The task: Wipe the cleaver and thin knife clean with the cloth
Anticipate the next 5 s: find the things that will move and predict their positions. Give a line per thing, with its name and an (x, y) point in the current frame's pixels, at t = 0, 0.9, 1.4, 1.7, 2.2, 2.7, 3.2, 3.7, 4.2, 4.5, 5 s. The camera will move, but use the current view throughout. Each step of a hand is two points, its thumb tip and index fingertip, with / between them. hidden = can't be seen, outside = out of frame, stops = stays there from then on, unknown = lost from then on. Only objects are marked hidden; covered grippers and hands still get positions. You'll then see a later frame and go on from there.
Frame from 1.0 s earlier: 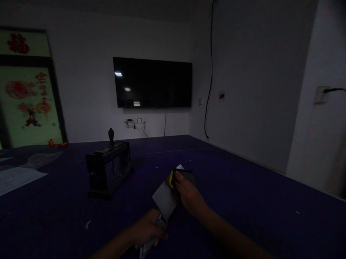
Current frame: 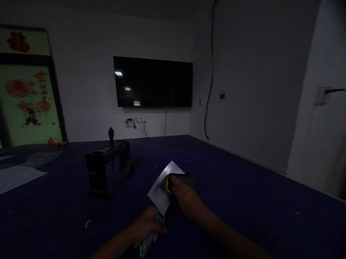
steel cleaver: (162, 195) (160, 192) (158, 192) (161, 197) (160, 196) (155, 190) (163, 195) (163, 196) (157, 189) (155, 189) (163, 196)
gray and yellow cloth: (181, 186) (179, 187) (178, 189) (178, 189) (177, 188) (176, 192) (175, 190) (173, 190) (174, 192) (174, 192) (172, 190)
left hand: (165, 231)/(163, 222) (165, 227)/(162, 219) (165, 224)/(161, 218) (164, 235)/(162, 226) (165, 233)/(163, 226) (162, 217)/(160, 215) (165, 235)/(162, 229) (165, 235)/(163, 227) (163, 221)/(161, 215) (162, 218)/(160, 215) (166, 234)/(161, 233)
right hand: (179, 194)/(168, 188) (174, 198)/(162, 190) (175, 199)/(162, 192) (172, 200)/(161, 193) (172, 203)/(158, 195) (171, 209)/(159, 203) (170, 209)/(155, 199) (166, 214)/(152, 204) (167, 213)/(154, 204) (169, 211)/(156, 205) (164, 213)/(152, 206)

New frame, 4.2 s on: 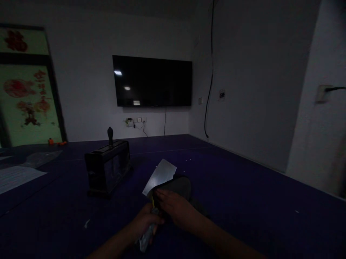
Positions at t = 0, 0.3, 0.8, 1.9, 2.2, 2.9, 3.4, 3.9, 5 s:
steel cleaver: (157, 189) (154, 188) (163, 195) (157, 188) (158, 188) (156, 187) (154, 187) (154, 186) (150, 181)
left hand: (163, 221)/(161, 215) (162, 217)/(160, 215) (166, 233)/(161, 232) (164, 222)/(162, 218) (166, 224)/(158, 231) unknown
right hand: (167, 213)/(154, 203) (169, 210)/(156, 204) (164, 213)/(152, 205) (168, 212)/(154, 201) (165, 223)/(148, 210) (166, 220)/(149, 210) (166, 219)/(149, 208) (169, 211)/(154, 202) (163, 200)/(153, 193)

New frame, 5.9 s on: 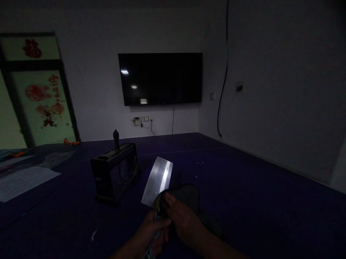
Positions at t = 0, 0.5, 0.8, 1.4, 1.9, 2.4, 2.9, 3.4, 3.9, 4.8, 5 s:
steel cleaver: (156, 190) (160, 191) (161, 193) (161, 192) (161, 193) (164, 196) (162, 194) (163, 196) (165, 196) (162, 195) (161, 195)
left hand: (170, 217)/(168, 229) (172, 221)/(171, 223) (174, 226)/(170, 240) (173, 230)/(170, 234) (173, 228)/(169, 222) (174, 231)/(171, 243) (175, 231)/(171, 230) (175, 231)/(169, 228) (174, 234)/(171, 241) (174, 229)/(169, 223) (173, 228)/(168, 222)
right hand: (173, 217)/(161, 205) (175, 217)/(161, 204) (173, 220)/(156, 208) (174, 217)/(157, 202) (176, 212)/(161, 197) (170, 218)/(155, 206) (174, 213)/(159, 198) (177, 210)/(164, 193) (172, 215)/(158, 201) (177, 209)/(163, 193) (180, 209)/(165, 192)

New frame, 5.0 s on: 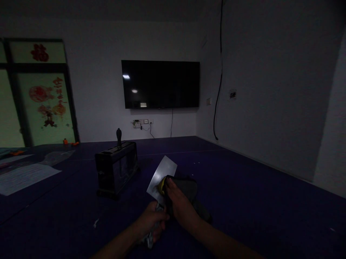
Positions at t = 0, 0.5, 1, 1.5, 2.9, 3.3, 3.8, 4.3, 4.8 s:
steel cleaver: (159, 188) (165, 190) (163, 189) (163, 189) (163, 190) (168, 195) (165, 192) stops
gray and yellow cloth: (181, 191) (177, 190) (180, 190) (184, 189) (187, 187) (185, 187) (186, 187) stops
left hand: (169, 216)/(165, 212) (171, 225)/(170, 227) (173, 223)/(170, 223) (172, 222)/(167, 218) (172, 222)/(167, 216) (173, 230)/(167, 232) (172, 227)/(168, 222) (171, 223)/(168, 218) (172, 226)/(168, 220)
right hand: (176, 202)/(162, 186) (171, 205)/(158, 193) (173, 201)/(161, 187) (178, 198)/(166, 182) (179, 194)/(168, 180) (177, 194)/(170, 181) (178, 193)/(168, 180) (181, 195)/(170, 179) (181, 195)/(172, 178)

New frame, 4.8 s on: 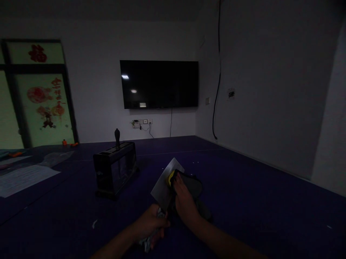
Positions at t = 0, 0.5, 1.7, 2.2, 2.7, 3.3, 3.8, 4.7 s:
left hand: (170, 225)/(166, 220) (171, 231)/(168, 229) (171, 232)/(167, 226) (170, 232)/(167, 225) (170, 229)/(166, 221) (170, 233)/(166, 227) (170, 230)/(166, 223) (170, 233)/(167, 231)
right hand: (180, 194)/(171, 178) (179, 192)/(170, 180) (180, 191)/(170, 179) (182, 190)/(173, 176) (185, 191)/(179, 173) (183, 190)/(174, 176) (185, 190)/(180, 173) (183, 190)/(175, 176)

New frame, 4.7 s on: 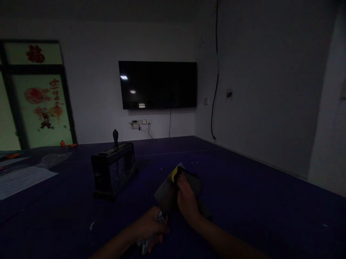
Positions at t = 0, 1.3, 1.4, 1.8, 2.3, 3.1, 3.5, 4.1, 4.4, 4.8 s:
left hand: (169, 233)/(165, 231) (169, 235)/(167, 227) (168, 234)/(167, 227) (168, 234)/(167, 228) (168, 235)/(167, 228) (169, 235)/(165, 230) (167, 237)/(166, 231) (169, 233)/(166, 225) stops
right hand: (182, 191)/(173, 176) (183, 189)/(176, 175) (184, 188)/(177, 174) (184, 189)/(178, 175) (183, 188)/(175, 175) (183, 188)/(174, 175) (187, 185)/(183, 170) (184, 189)/(177, 173) (183, 190)/(175, 175) (182, 190)/(173, 176)

